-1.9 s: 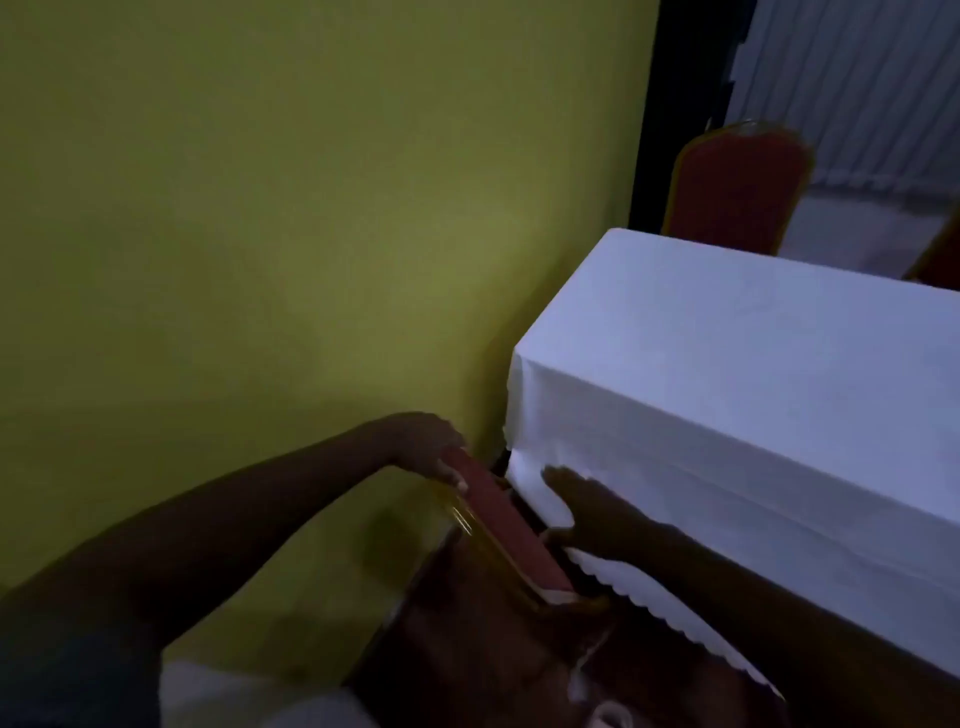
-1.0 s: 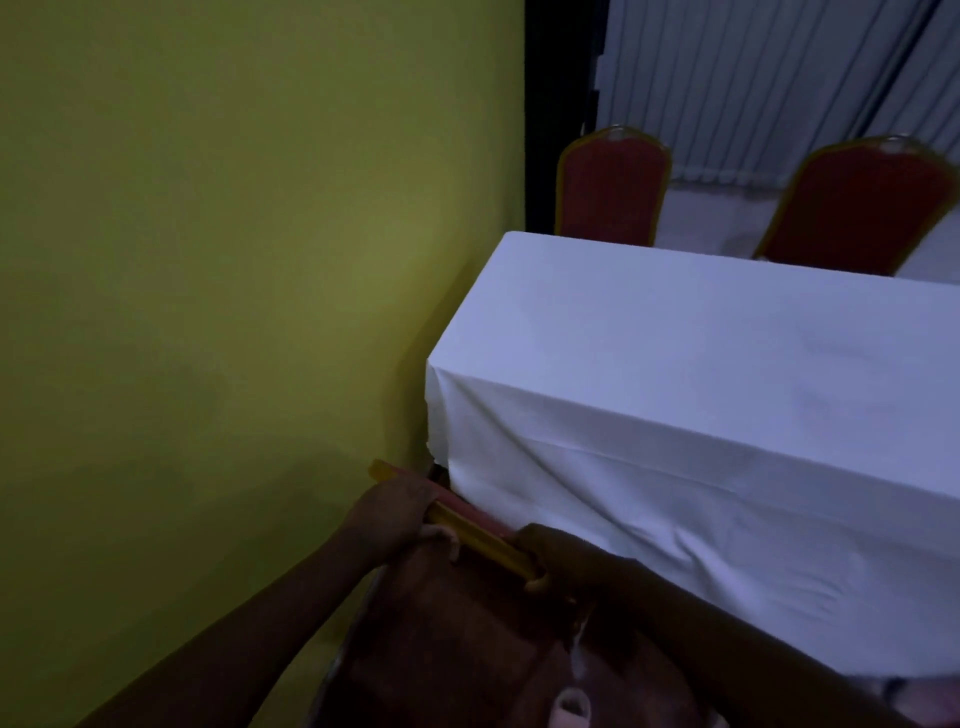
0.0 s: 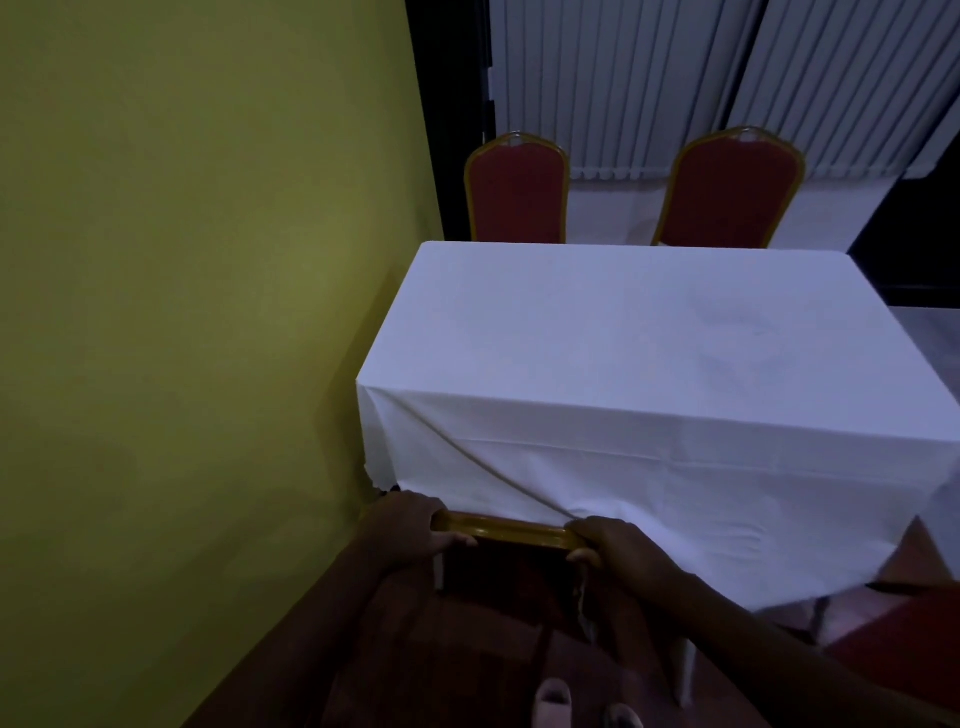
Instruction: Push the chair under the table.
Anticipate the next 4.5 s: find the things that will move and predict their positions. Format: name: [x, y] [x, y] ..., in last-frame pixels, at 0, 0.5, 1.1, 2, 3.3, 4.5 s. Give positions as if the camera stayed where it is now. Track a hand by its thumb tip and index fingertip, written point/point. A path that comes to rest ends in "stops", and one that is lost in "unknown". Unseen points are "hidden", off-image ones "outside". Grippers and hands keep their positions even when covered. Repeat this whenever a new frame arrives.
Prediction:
red padded chair with gold frame: [502, 537] [477, 530] stops
red padded chair with gold frame: [905, 648] [905, 648] [905, 648] outside outside hidden
left hand: [476, 538]/[440, 524] [572, 553]/[546, 495] outside outside [872, 603]/[910, 575] outside
right hand: [564, 550]/[566, 541] [634, 565]/[632, 509] outside outside outside outside

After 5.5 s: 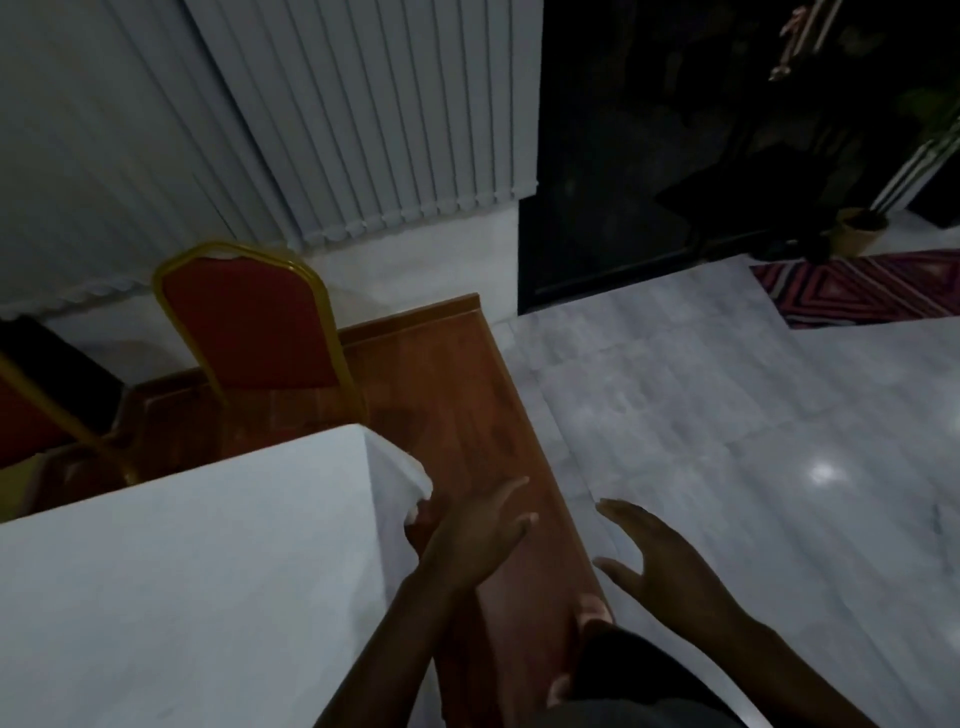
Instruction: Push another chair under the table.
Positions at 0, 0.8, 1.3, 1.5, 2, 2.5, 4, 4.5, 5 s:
red padded chair with gold frame: [38, 420] [38, 420] [38, 420] [38, 420] [38, 420] [38, 420] [5, 482] [50, 505] [58, 521]
left hand: [536, 507]/[527, 469] [367, 254]/[358, 243] [306, 191]/[296, 185] [276, 184]/[266, 186] [189, 172]/[174, 177] [51, 206]/[40, 231] outside outside outside
right hand: [590, 560]/[594, 500] [405, 251]/[397, 223] [327, 176]/[328, 168] [309, 180]/[301, 175] [214, 178]/[189, 172] [84, 231]/[45, 226] outside outside outside

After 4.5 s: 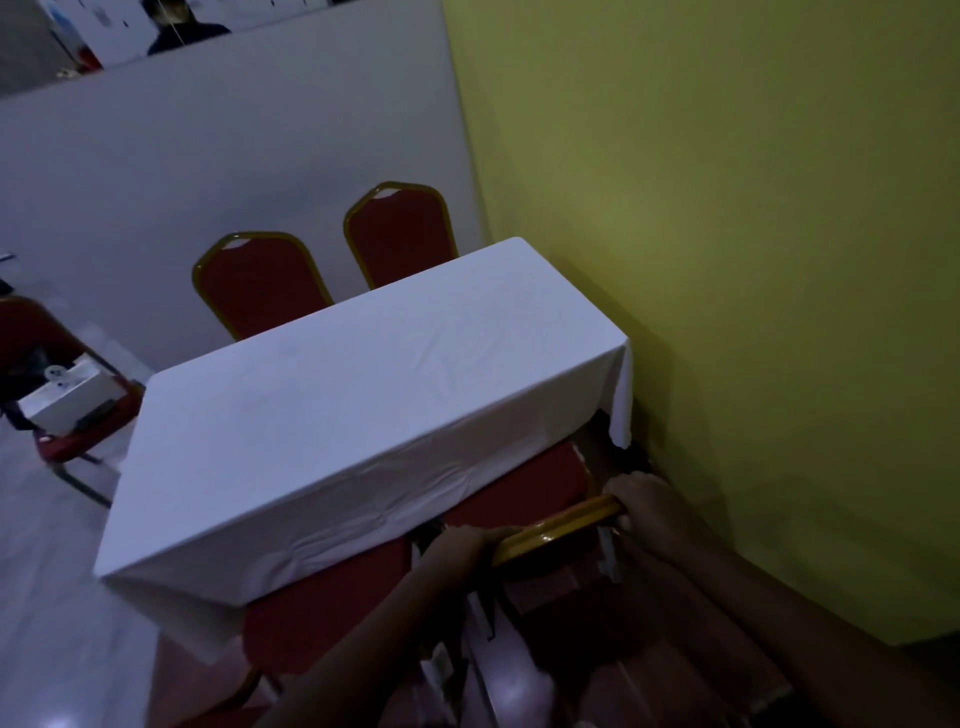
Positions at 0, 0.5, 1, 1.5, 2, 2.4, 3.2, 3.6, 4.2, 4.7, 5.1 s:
red padded chair with gold frame: [552, 525] [554, 521] [551, 524] [585, 498] [585, 498] [585, 498] [585, 498] [585, 498] [556, 524] stops
red padded chair with gold frame: [315, 623] [315, 623] [315, 623] [315, 623] outside [262, 710] [302, 642] [317, 629] [272, 654] stops
left hand: [501, 564]/[528, 521] [499, 555]/[525, 512] [476, 571]/[487, 526] [247, 681]/[252, 628] outside outside outside/[144, 720] [168, 726]/[173, 691] [444, 580]/[444, 550] [482, 553]/[482, 546] [500, 559]/[497, 550]
right hand: [624, 522]/[613, 508] [620, 515]/[609, 500] [571, 542]/[572, 495] [327, 658]/[330, 592] outside outside [316, 654]/[268, 670] [337, 647]/[317, 601] [550, 550]/[539, 516] [603, 516]/[590, 503] [622, 516]/[604, 505]

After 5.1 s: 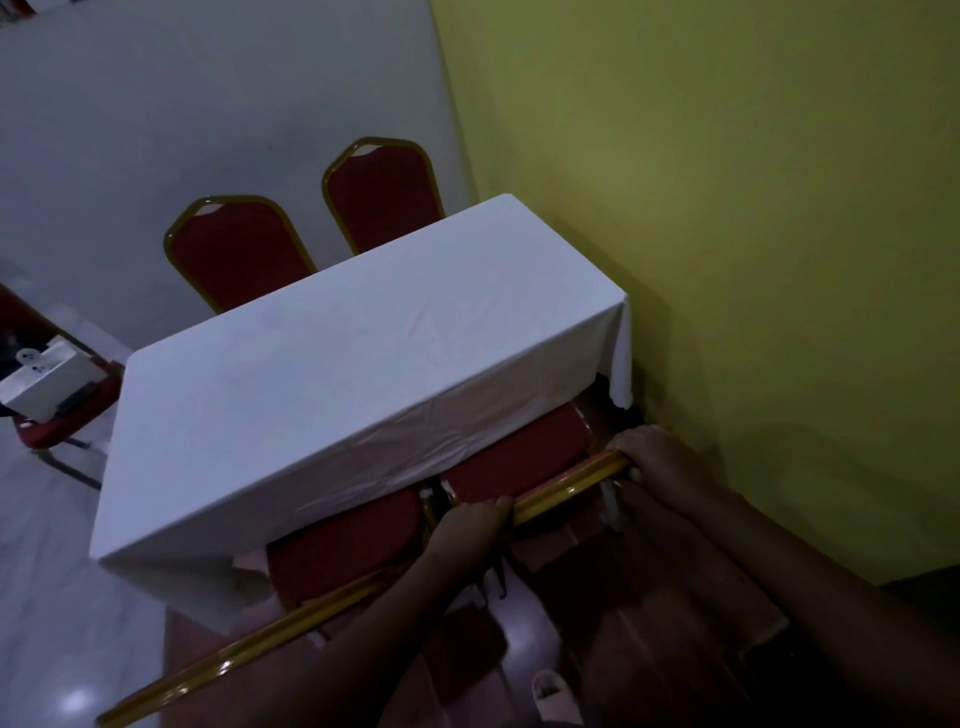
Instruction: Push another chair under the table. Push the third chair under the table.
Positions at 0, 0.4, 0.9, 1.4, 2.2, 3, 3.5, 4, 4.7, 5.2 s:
red padded chair with gold frame: [562, 485] [539, 498] [580, 463] stops
red padded chair with gold frame: [285, 623] [285, 623] [327, 605] [302, 623] [254, 584] stops
left hand: [510, 522]/[506, 513] [474, 553]/[472, 510] [293, 653]/[279, 603] [180, 716]/[176, 703] outside outside outside outside [21, 251]/[35, 241] [117, 187]/[131, 179]
right hand: [631, 473]/[614, 464] [556, 519]/[563, 472] [361, 600]/[376, 565] [331, 631]/[323, 622] outside outside outside outside [48, 258]/[63, 245] [135, 205]/[148, 192]

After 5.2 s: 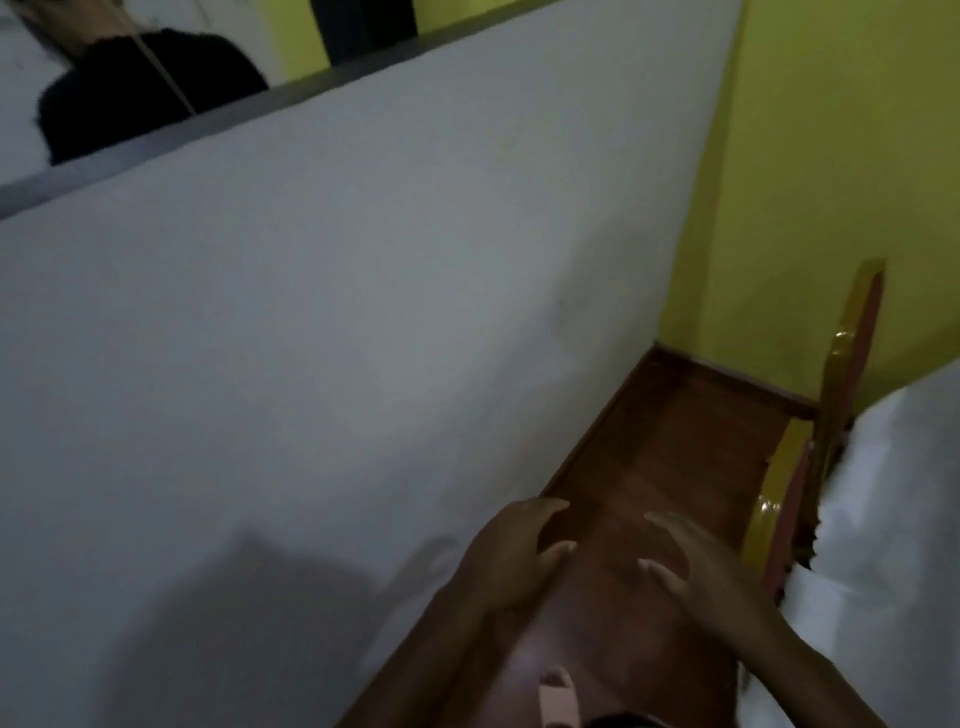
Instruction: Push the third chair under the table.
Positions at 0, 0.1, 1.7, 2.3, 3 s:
red padded chair with gold frame: [847, 360] [847, 360] [847, 360] [847, 360] [844, 337]
red padded chair with gold frame: [780, 510] [780, 510] [757, 526] [778, 467] [791, 423]
left hand: [573, 542]/[565, 496] [592, 488]/[589, 449] [768, 445]/[785, 454] [784, 409]/[833, 434] [849, 267]/[862, 276]
right hand: [641, 572]/[644, 520] [650, 528]/[657, 481] [731, 576]/[720, 566] [768, 458]/[809, 509] [823, 333]/[843, 344]

